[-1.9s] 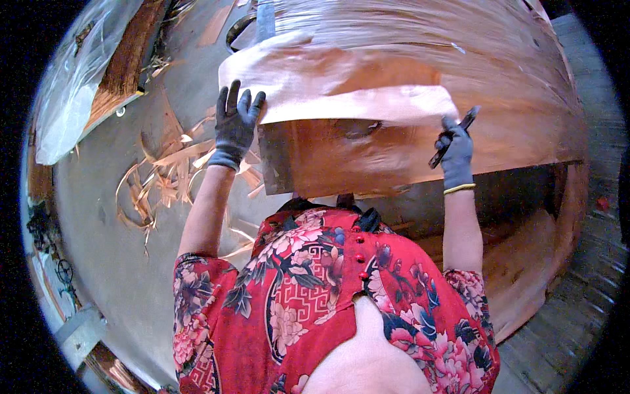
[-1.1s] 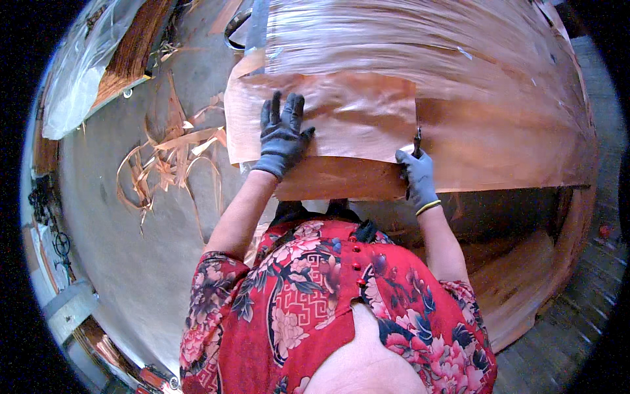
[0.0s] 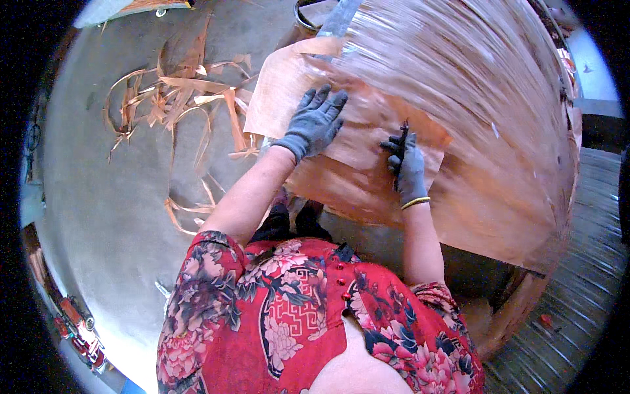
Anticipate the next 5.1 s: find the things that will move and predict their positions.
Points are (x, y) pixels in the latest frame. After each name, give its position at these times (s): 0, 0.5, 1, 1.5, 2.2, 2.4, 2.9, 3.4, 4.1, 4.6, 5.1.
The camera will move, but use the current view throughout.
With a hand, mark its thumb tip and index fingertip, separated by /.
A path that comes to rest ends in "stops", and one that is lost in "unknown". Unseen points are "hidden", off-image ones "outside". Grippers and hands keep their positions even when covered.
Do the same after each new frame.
long wood veneer sheet: (346, 113) (344, 105) (353, 113) (347, 119) (349, 123) (347, 122) (345, 105) (347, 110) (369, 107) (360, 100) (356, 103)
black utility knife: (401, 153) (354, 132) (352, 135) (369, 166) (449, 157) (460, 157) (385, 104) (411, 118) (439, 182) (420, 135) (426, 135)
leaf-shaped veneer patch: hidden hidden hidden hidden hidden hidden hidden hidden (388, 145) (397, 141) (405, 139)
left hand: (342, 122)/(346, 98) (332, 116)/(342, 92) (339, 117)/(342, 93) (353, 139)/(333, 83) (342, 143)/(327, 88) (352, 140)/(332, 85) (363, 141)/(342, 83) (359, 142)/(340, 85) (354, 143)/(341, 86) (373, 144)/(356, 85) (327, 129)/(333, 101)
right hand: (409, 134)/(394, 139) (353, 136)/(360, 137) (353, 143)/(363, 142) (376, 176)/(377, 171) (435, 162)/(433, 159) (458, 161)/(459, 159) (371, 109)/(371, 109) (397, 118)/(396, 116) (437, 188)/(442, 182) (409, 140)/(415, 135) (414, 138)/(419, 134)

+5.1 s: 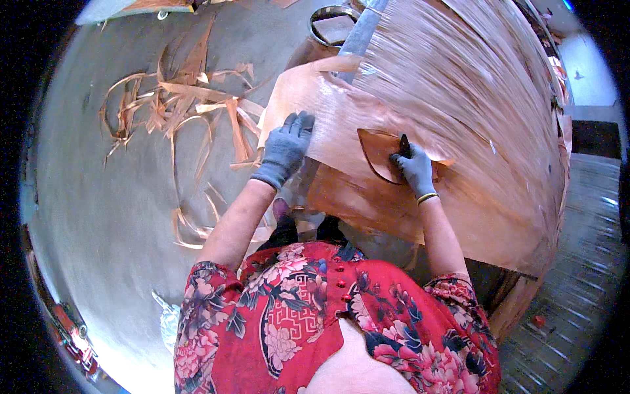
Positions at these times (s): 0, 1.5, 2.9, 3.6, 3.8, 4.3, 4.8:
long wood veneer sheet: (333, 118) (115, 71) (506, 65) (483, 21) (483, 21) outside outside
black utility knife: (406, 151) (410, 164) stops
leaf-shaped veneer patch: (386, 156) (392, 165) (410, 157) stops
left hand: (303, 145)/(309, 116) (98, 66)/(102, 66) (468, 63)/(490, 82) outside outside outside outside
right hand: (394, 154)/(401, 150) (400, 176)/(427, 165) (383, 117)/(399, 127) (397, 127)/(409, 135) (403, 101)/(414, 110) (386, 29)/(393, 34) outside

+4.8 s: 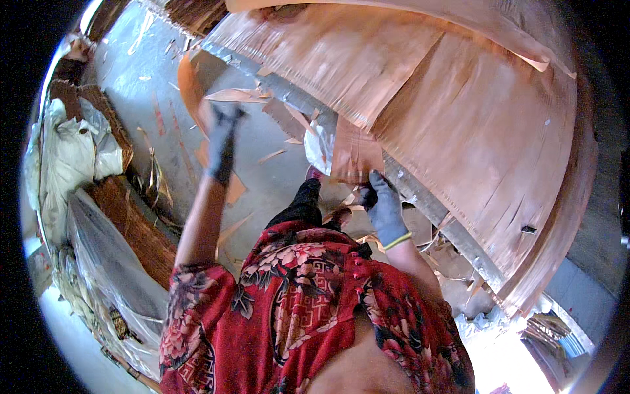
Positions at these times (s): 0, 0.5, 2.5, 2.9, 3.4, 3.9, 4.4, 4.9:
small rectangular veneer scrap: (355, 153) (267, 221) (282, 166) stops
white paper tape strip: hidden (306, 107) (365, 243) (348, 231) (370, 247) (391, 230) (411, 219) (347, 185)
left hand: (236, 105)/(224, 103) (251, 216)/(234, 196) (352, 259)/(349, 258) (340, 230)/(349, 213) (378, 232)/(389, 204) (395, 244)/(392, 235) (398, 215)/(396, 204) (264, 178)/(257, 175)
right hand: (373, 172)/(372, 177) (354, 214)/(355, 208) (375, 194)/(363, 192) (364, 232)/(363, 231) (403, 232)/(400, 225) (399, 249)/(408, 231) (395, 242)/(404, 230) (396, 221)/(399, 216)

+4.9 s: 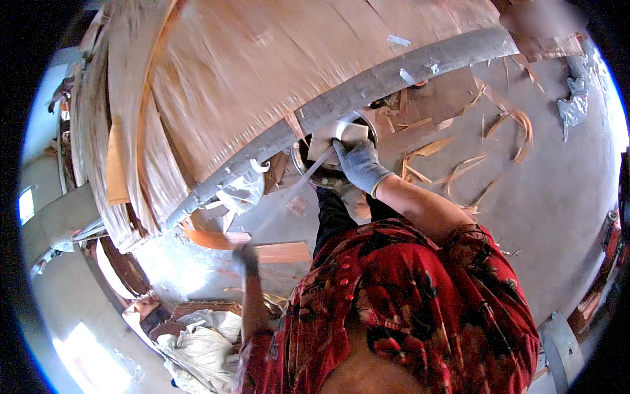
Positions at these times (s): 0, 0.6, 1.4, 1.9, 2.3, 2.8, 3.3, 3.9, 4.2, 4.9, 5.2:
white paper tape strip: (307, 175) (363, 147) (457, 106) (522, 62) (525, 54) (528, 46) (525, 46) (535, 46) (535, 38) (531, 29) (532, 35)
left hand: (255, 248)/(251, 251) (328, 219)/(326, 222) (407, 103)/(397, 102) (504, 90)/(499, 94) (511, 45)/(505, 50) (495, 43)/(490, 46) (505, 39)/(502, 41) (529, 25)/(525, 24) (533, 18)/(530, 21) (530, 14)/(519, 10) (532, 0)/outside
right hand: (340, 153)/(342, 145) (343, 234)/(336, 224) (524, 130)/(524, 133) (522, 102)/(512, 76) (513, 60)/(508, 56) (536, 26)/(533, 29) (539, 20)/(534, 16) (536, 32)/(528, 23) (536, 31)/(527, 24) (529, 20)/(526, 29) (529, 26)/(526, 33)

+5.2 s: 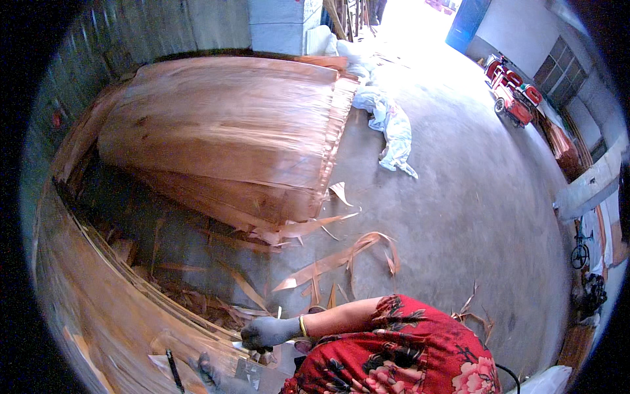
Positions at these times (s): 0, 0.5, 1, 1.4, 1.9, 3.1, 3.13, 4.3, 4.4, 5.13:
white paper tape strip: (258, 335) (234, 309) (241, 327) (226, 359) (215, 379) (199, 344) (198, 344) (202, 291) (197, 268) (166, 330)
left hand: (216, 359)/(205, 352) (200, 377)/(189, 372) outside outside (227, 393)/(203, 390) (238, 383)/(221, 373) (238, 384)/(221, 373) (208, 364)/(194, 358) stops
right hand: (245, 347)/(253, 346) (241, 316)/(243, 316) (245, 329)/(252, 331) (220, 360)/(227, 357) (215, 369)/(217, 365) (198, 345)/(207, 341) (197, 345)/(206, 341) (204, 296)/(215, 295) (198, 276)/(207, 274) (165, 324)/(168, 325)

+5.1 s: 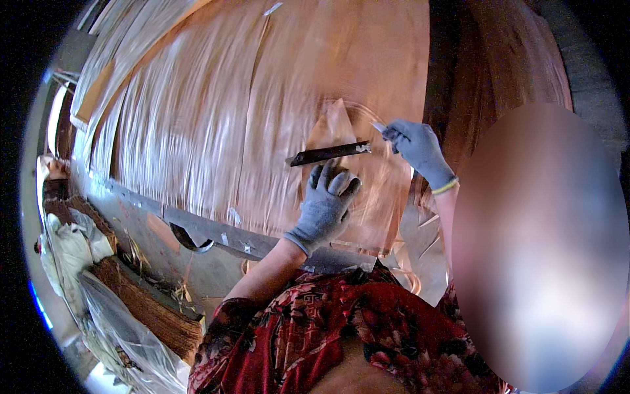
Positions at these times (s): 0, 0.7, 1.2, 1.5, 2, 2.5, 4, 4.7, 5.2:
white paper tape strip: (382, 129) (356, 110) (369, 131) (334, 132) (337, 132) (321, 131) (325, 184) (378, 218) (368, 237)
left hand: (344, 204)/(358, 178) (342, 141)/(344, 106) (356, 127)/(354, 114) (293, 146)/(281, 120) (337, 150)/(332, 131) (299, 156)/(269, 124) (310, 206)/(311, 176) (336, 233)/(337, 204) (280, 249)/(283, 236)
right hand: (396, 133)/(390, 134) (356, 110)/(366, 115) (376, 134)/(378, 137) (349, 133)/(347, 133) (343, 134)/(347, 132) (328, 125)/(326, 127) (327, 175)/(337, 176) (376, 228)/(371, 232) (298, 261)/(292, 250)

